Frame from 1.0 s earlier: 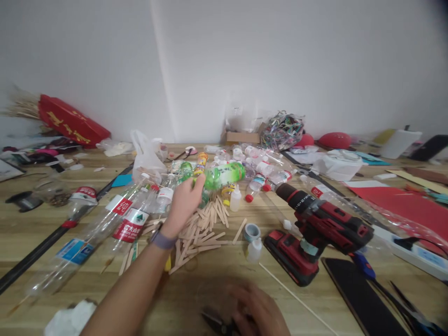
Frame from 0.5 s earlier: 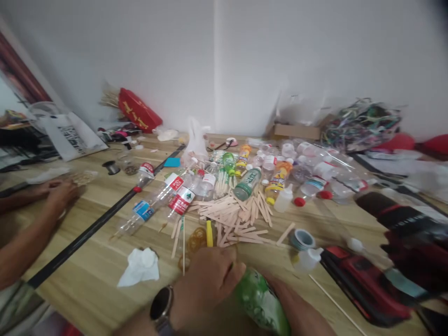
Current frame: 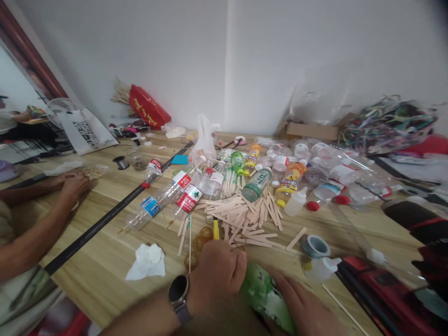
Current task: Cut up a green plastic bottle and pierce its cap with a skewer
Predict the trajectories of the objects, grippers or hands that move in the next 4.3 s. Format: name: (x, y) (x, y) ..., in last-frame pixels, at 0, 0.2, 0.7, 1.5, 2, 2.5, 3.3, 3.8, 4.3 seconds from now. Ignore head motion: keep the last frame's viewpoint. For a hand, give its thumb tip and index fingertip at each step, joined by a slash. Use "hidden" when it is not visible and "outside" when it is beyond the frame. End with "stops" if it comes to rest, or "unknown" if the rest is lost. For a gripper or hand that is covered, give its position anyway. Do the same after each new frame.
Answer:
green plastic tea bottle: (265, 294) (267, 294) (272, 296) (275, 294) (270, 292) (272, 293) (265, 300) (262, 296) (302, 289)
lime green bottle cap: hidden (240, 278) (245, 276) (248, 278) (246, 275) (243, 272) (232, 287) (231, 279) (257, 271)
left hand: (244, 255)/(237, 274) (246, 246)/(234, 281) (242, 281)/(248, 270) (247, 278)/(253, 268) (244, 260)/(239, 271) (248, 278)/(247, 260) (237, 259)/(226, 304) (239, 270)/(228, 274) (262, 281)/(256, 275)

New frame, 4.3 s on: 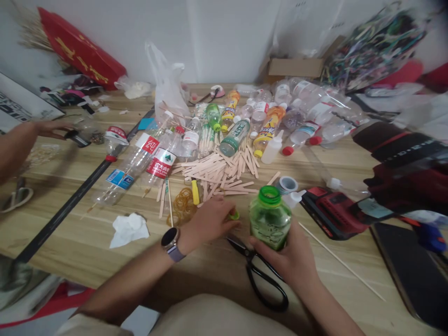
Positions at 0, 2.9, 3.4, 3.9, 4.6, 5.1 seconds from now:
green plastic tea bottle: (270, 220) (217, 241) (217, 243) (214, 244) (215, 246) (219, 254)
lime green bottle cap: (234, 215) (235, 202) stops
large black scissors: (257, 266) (276, 255) (259, 257) (269, 266) (273, 266) (293, 271)
left hand: (238, 221)/(233, 218) (222, 236)/(229, 214) (224, 234)/(227, 211) (221, 235)/(226, 210) (220, 251)/(227, 215) (227, 277)/(236, 229)
right hand: (252, 231)/(266, 211) (261, 228)/(263, 206) (264, 242)/(259, 204) (257, 243)/(249, 226) (259, 240)/(247, 224) (270, 242)/(258, 239)

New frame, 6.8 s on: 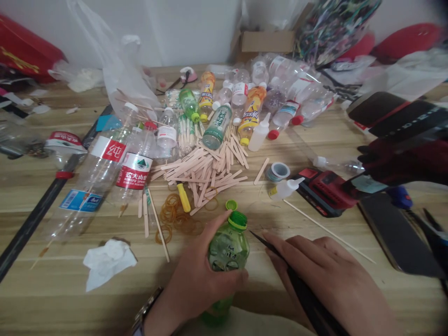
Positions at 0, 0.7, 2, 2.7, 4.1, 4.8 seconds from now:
green plastic tea bottle: (225, 262) (231, 257) (234, 255) (227, 252) (208, 259) (205, 258)
large black scissors: (295, 279) (306, 281) (299, 298) (295, 278) (328, 281) (325, 287)
left hand: (242, 270)/(229, 212) (235, 275)/(231, 221) (257, 275)/(237, 225) (235, 263)/(234, 228) (230, 261)/(242, 244) (226, 259)/(245, 248)
right hand: (277, 255)/(264, 235) (281, 257)/(275, 257) (267, 259)/(257, 243) (275, 254)/(267, 227) (269, 267)/(267, 293) (269, 273)/(266, 297)

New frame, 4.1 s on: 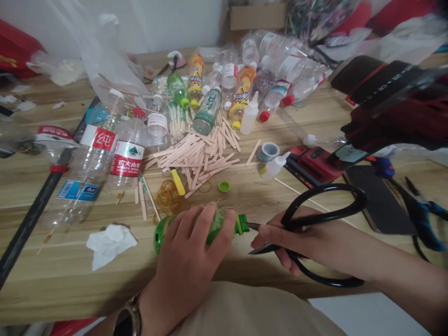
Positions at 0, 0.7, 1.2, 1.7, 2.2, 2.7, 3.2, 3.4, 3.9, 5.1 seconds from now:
green plastic tea bottle: (199, 230) (196, 228) (196, 222) (198, 221) (219, 226) (221, 229) (219, 237) stops
large black scissors: (305, 235) (302, 240) (296, 238) (290, 231) (282, 261) (276, 270) (273, 278) (273, 284) stops
left hand: (220, 230)/(230, 214) (215, 227)/(233, 217) (216, 224)/(235, 216) (218, 225)/(228, 210) (234, 234)/(223, 201) (231, 234)/(225, 204) (229, 239)/(225, 218) (235, 239)/(226, 219) (237, 237)/(223, 223) (232, 238)/(229, 220)
right hand: (251, 228)/(255, 255) (251, 232)/(253, 258) (253, 229)/(254, 260) (268, 217)/(255, 255) (253, 230)/(239, 210) (263, 236)/(243, 219) (275, 238)/(242, 227) (276, 243)/(243, 231) stops

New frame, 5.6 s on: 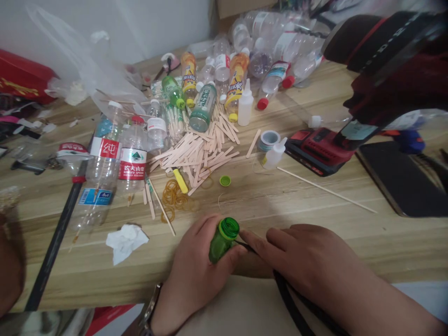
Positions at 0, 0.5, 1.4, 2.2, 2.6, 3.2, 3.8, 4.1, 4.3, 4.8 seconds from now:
green plastic tea bottle: (222, 242) (224, 243) (206, 248) (214, 235) (216, 238) (226, 240) (230, 240) (232, 240) (232, 239) (226, 236)
large black scissors: (281, 280) (283, 280) (275, 267) (260, 245) (266, 254) (296, 262) (303, 261) (301, 262) (295, 267) (280, 269)
left hand: (239, 241)/(230, 223) (237, 241)/(230, 227) (221, 226)/(224, 222) (212, 205)/(215, 195) (212, 214)/(225, 203) (238, 234)/(239, 220) (255, 247)/(237, 225) (257, 241)/(236, 228) (253, 237)/(236, 227) (247, 232)/(229, 225)
right hand: (274, 238)/(247, 237) (268, 240)/(249, 241) (249, 236)/(238, 225) (240, 215)/(228, 199) (255, 221)/(233, 209) (278, 223)/(259, 234) (280, 230)/(267, 245) (285, 234)/(281, 256) (288, 239)/(274, 255) (286, 241)/(265, 252)

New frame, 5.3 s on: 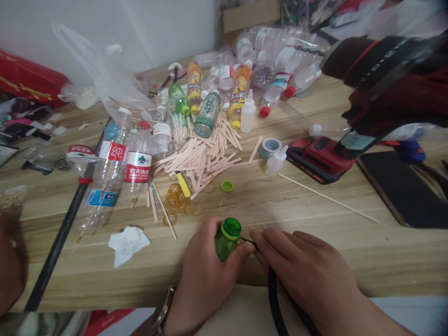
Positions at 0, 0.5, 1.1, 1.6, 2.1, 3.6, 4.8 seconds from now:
green plastic tea bottle: (226, 241) (224, 243) (226, 252) (227, 253) (227, 253) (219, 266) (215, 245)
large black scissors: (277, 278) (277, 283) (278, 281) (277, 280) (285, 272) (276, 222) (259, 248)
left hand: (247, 238)/(230, 231) (236, 240)/(232, 230) (229, 232)/(231, 233) (231, 234)/(232, 228) (233, 237)/(235, 229) (249, 252)/(254, 247) (223, 194)/(224, 201)
right hand: (278, 241)/(258, 250) (268, 256)/(250, 242) (270, 245)/(251, 238) (271, 236)/(251, 236) (267, 237)/(249, 232) (262, 267)/(271, 273) (254, 207)/(235, 201)

